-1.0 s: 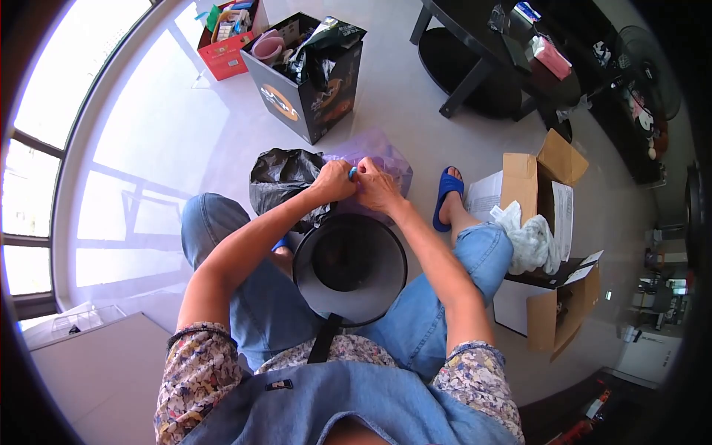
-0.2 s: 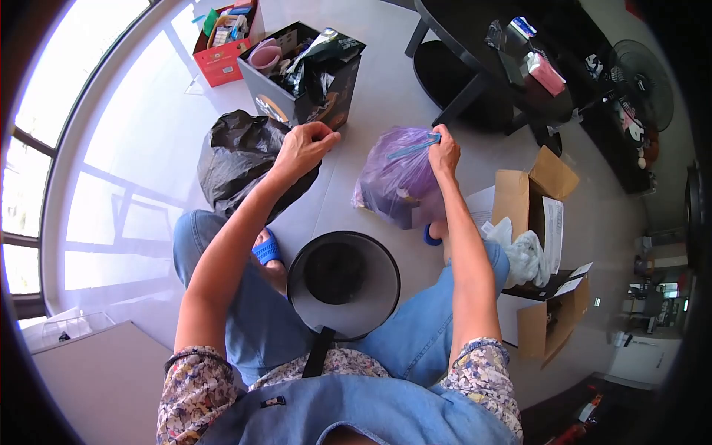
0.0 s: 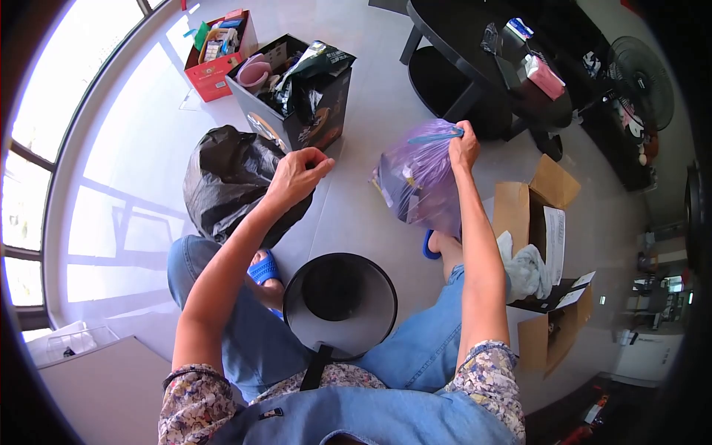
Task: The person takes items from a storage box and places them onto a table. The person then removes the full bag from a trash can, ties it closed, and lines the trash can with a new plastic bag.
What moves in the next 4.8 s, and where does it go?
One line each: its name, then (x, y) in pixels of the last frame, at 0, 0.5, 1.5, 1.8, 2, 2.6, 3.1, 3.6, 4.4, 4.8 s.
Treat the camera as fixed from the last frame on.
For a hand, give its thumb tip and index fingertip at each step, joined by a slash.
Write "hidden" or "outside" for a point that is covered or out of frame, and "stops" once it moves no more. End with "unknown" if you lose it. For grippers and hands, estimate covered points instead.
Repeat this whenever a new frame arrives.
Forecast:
full purple trash bag: (423, 178) (440, 160) stops
black plastic bag: (236, 184) (272, 172) (284, 172) (261, 179) (240, 176) (352, 293) (355, 355) (351, 322) (347, 285) (346, 281)
left hand: (332, 161)/(323, 169) (349, 161)/(340, 167) (356, 140)/(354, 154) (318, 116)/(323, 136) (300, 116)/(306, 135) (313, 279)/(311, 229) (324, 344)/(313, 337) (341, 305)/(334, 299) (300, 242)/(303, 233) (294, 261)/(295, 258)
right hand: (457, 128)/(456, 127) (474, 127)/(474, 130) (457, 131)/(463, 128) (371, 161)/(374, 134) (287, 223)/(293, 192) (438, 293)/(431, 276) (383, 400)/(382, 380) (370, 315)/(382, 306) (411, 263)/(402, 241) (403, 273)/(390, 262)

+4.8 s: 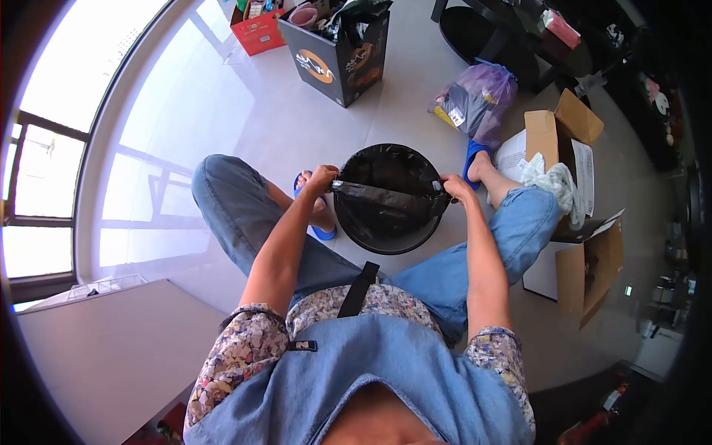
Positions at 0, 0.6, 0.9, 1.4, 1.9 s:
left hand: (339, 177)/(340, 176) (350, 199)/(358, 178) (346, 244)/(352, 239) (349, 244)/(350, 233) (336, 189)/(336, 181)
right hand: (444, 188)/(431, 180) (416, 224)/(413, 199) (419, 260)/(416, 246) (419, 258)/(419, 250) (442, 209)/(445, 202)

